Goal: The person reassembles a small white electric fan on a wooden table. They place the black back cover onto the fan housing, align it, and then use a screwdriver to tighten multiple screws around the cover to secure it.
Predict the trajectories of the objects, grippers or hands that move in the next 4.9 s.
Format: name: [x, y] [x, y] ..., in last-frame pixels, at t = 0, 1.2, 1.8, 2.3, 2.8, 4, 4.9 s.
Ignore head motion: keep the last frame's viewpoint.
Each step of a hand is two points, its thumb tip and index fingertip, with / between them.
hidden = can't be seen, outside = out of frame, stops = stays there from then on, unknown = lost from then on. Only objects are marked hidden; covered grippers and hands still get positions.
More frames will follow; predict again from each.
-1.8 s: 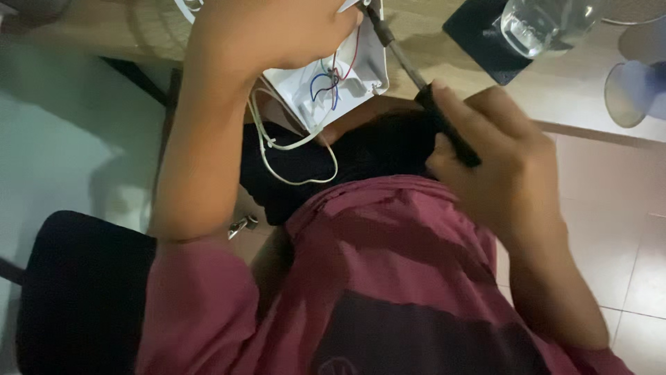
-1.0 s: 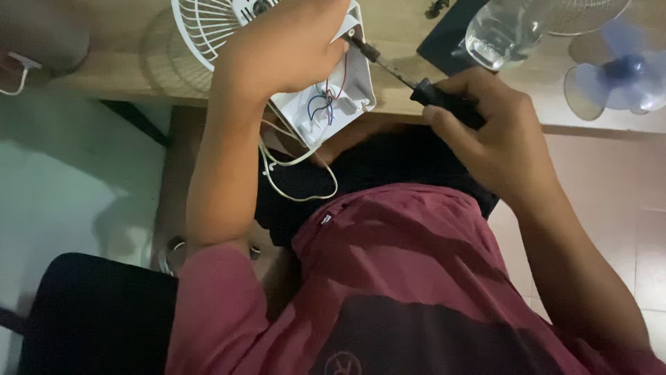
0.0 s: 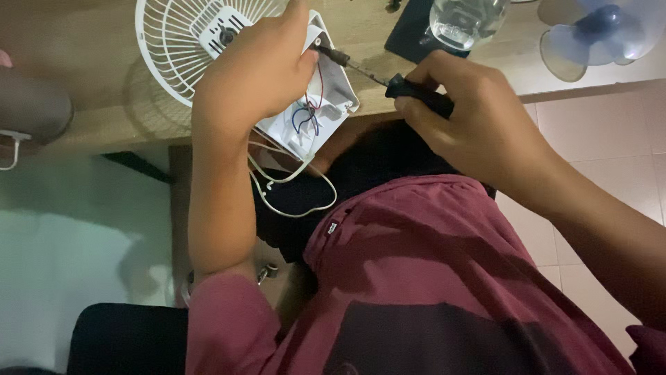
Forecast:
small white electric fan: [300, 102] [305, 96] [308, 91] [306, 93] [305, 93] [310, 94] [292, 78]
black-handled screwdriver: [395, 86] [388, 52] [385, 59] [391, 49] [391, 41] [397, 37] [384, 60]
left hand: [311, 56]/outside [300, 47]/outside stops
right hand: [402, 103]/[413, 89] [406, 74]/[416, 36] [403, 79]/[412, 51] [414, 76]/[422, 38] [424, 62]/[440, 29] [455, 51]/outside [418, 89]/[422, 66]

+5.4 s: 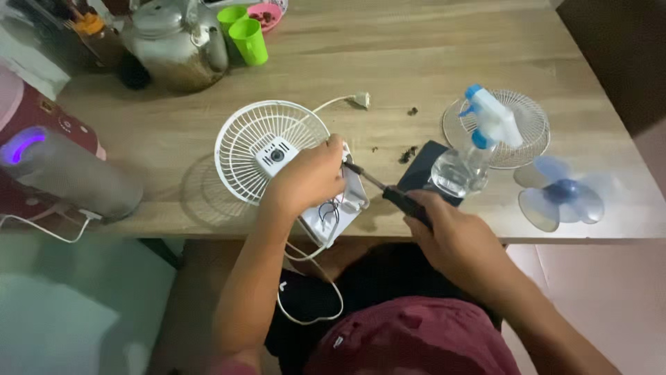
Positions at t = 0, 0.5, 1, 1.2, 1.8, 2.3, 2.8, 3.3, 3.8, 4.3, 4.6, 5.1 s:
small white electric fan: [323, 203] [326, 203] [325, 203] [325, 201] [326, 200] [327, 195] [325, 198] [327, 197] [324, 195] [322, 191] [322, 188] [325, 201]
black-handled screwdriver: [391, 193] [393, 187] [391, 180] [392, 183] [388, 182] [385, 183] [392, 178] [390, 186] [388, 187] [387, 177] [387, 183] [397, 193]
left hand: [339, 176]/[332, 152] [337, 177]/[329, 153] [336, 179]/[328, 153] [339, 179]/[328, 151] [345, 184]/[331, 144] [349, 184]/[333, 140] [345, 177]/[328, 132] [338, 162]/[332, 131] [338, 159]/[329, 141] [336, 161]/[328, 138] [335, 159]/[327, 140] [340, 170]/[332, 155]
right hand: [408, 220]/[411, 192] [405, 209]/[403, 181] [397, 192]/[403, 189] [398, 192]/[402, 184] [390, 190]/[404, 192] [402, 202]/[391, 178] [398, 189]/[400, 172] [389, 186]/[402, 177] [397, 201]/[401, 186] [399, 185]/[398, 183] [400, 200]/[375, 168] [400, 201]/[404, 186]

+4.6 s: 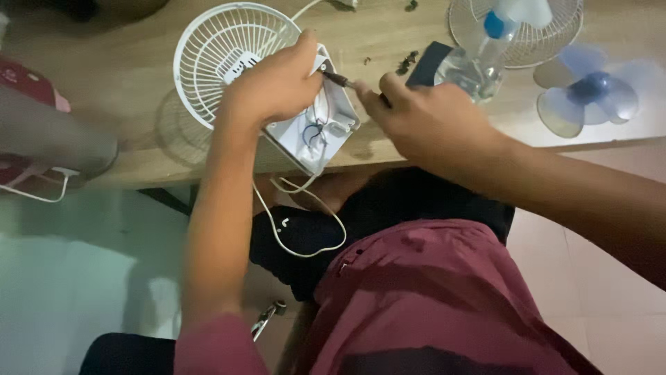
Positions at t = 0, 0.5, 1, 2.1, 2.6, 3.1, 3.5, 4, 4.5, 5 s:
small white electric fan: [310, 117] [315, 131] [313, 129] [313, 123] [306, 129] [297, 131] [288, 135] [276, 125] [287, 135] [291, 139]
black-handled screwdriver: [381, 98] [395, 109] [376, 112] [353, 93] [359, 104] [389, 126] [352, 117] [340, 117] [349, 124] [349, 124]
left hand: [317, 76]/[306, 52] [325, 89]/[314, 70] [322, 90]/[308, 67] [321, 87]/[307, 63] [317, 94]/[306, 67] [310, 96]/[296, 77] [296, 95]/[284, 67] [241, 191]/[240, 188] [321, 197]/[317, 203] [325, 187]/[321, 200]
right hand: [397, 118]/[365, 79] [397, 119]/[402, 100] [378, 117]/[369, 111] [387, 131]/[377, 98] [363, 116]/[362, 116] [390, 117]/[362, 114] [373, 141]/[362, 115] [347, 136]/[340, 102] [325, 153]/[322, 136] [318, 151]/[319, 139]

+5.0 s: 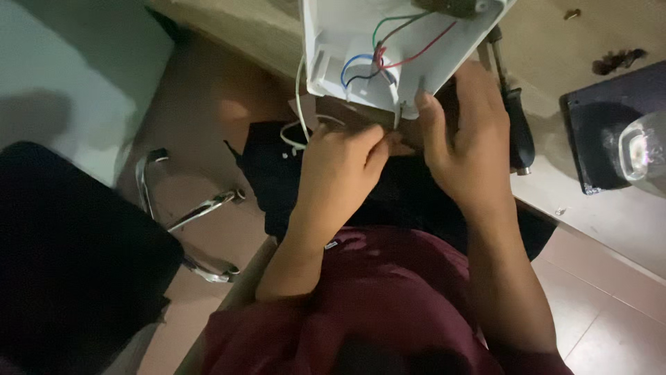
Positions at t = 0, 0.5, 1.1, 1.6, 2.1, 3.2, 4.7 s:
small white electric fan: [387, 42] [394, 44] [383, 49] [389, 53] [374, 47] [384, 57] [376, 34]
left hand: [387, 139]/[370, 151] [394, 128]/[359, 124] [391, 131]/[386, 130] [402, 136]/[393, 115] [410, 133]/[394, 115] [413, 141]/[404, 113] [403, 141]/[392, 117]
right hand: [425, 97]/[438, 78] [438, 92]/[443, 69] [434, 102]/[441, 72] [452, 101]/[451, 69] [416, 112]/[446, 60] [439, 109]/[440, 79] [429, 132]/[474, 63]

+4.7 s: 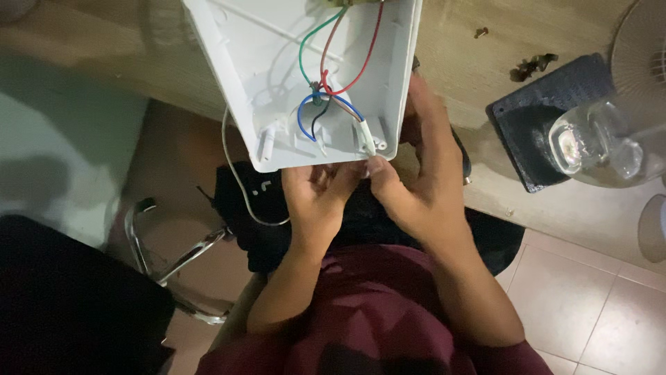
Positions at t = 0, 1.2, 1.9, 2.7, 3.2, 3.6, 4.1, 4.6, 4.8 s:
small white electric fan: [312, 68] [345, 51] [320, 54] [340, 22] [338, 20] [327, 12] [331, 31] [331, 36] [329, 26]
clear spray bottle with blue and white nozzle: [609, 141] [609, 141] [609, 141] [631, 151] outside outside stops
black back cover: [541, 120] [541, 120] [541, 120] [541, 120] [541, 120] [541, 120] [541, 120] [541, 120] [568, 109]
left hand: [359, 166]/[345, 143] [334, 151]/[245, 48] [339, 174]/[225, 63] [364, 150]/[270, 91] [368, 144]/[276, 84] [364, 139]/[262, 70] [372, 154]/[260, 76] [376, 160]/[258, 79] [376, 158]/[259, 82]
right hand: [375, 160]/[406, 88] [410, 148]/[457, 82] [406, 138]/[430, 74] [584, 171]/[637, 159] [630, 208]/outside [398, 161]/[414, 141] [420, 128]/[421, 130] [479, 156]/[509, 137] [482, 176]/[541, 132]

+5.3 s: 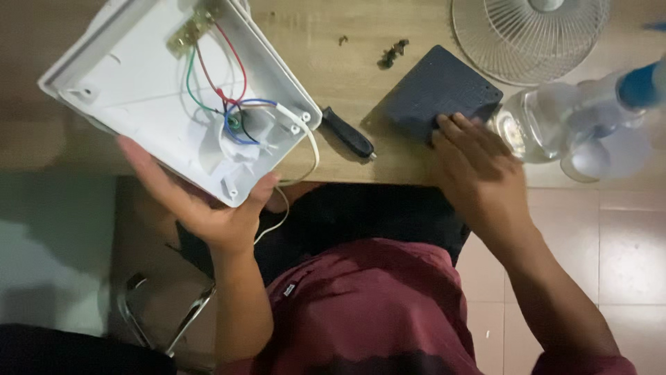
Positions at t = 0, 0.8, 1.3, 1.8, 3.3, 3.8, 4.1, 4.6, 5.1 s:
small white electric fan: [182, 89] [134, 76] [129, 93] [137, 96] [205, 86] [218, 102] [198, 103] [155, 79] [147, 66]
black back cover: [439, 96] [277, 92] [248, 77] [248, 76] [463, 157] [331, 300] [341, 249] [272, 96] [280, 102]
left hand: [276, 177]/[135, 151] [289, 184]/[155, 144] [290, 184]/[145, 140] [297, 182]/[153, 140] [288, 177]/[147, 135] [288, 181]/[152, 146] [282, 189]/[131, 156] [298, 201]/[155, 153] [295, 201]/[161, 148]
right hand: [442, 151]/[444, 131] [351, 159]/[357, 162] [313, 127]/[323, 120] [322, 102]/[328, 63] [473, 78]/[466, 63] [363, 273]/[332, 239] [385, 244]/[359, 222] [298, 198]/[298, 225] [309, 205]/[318, 226]

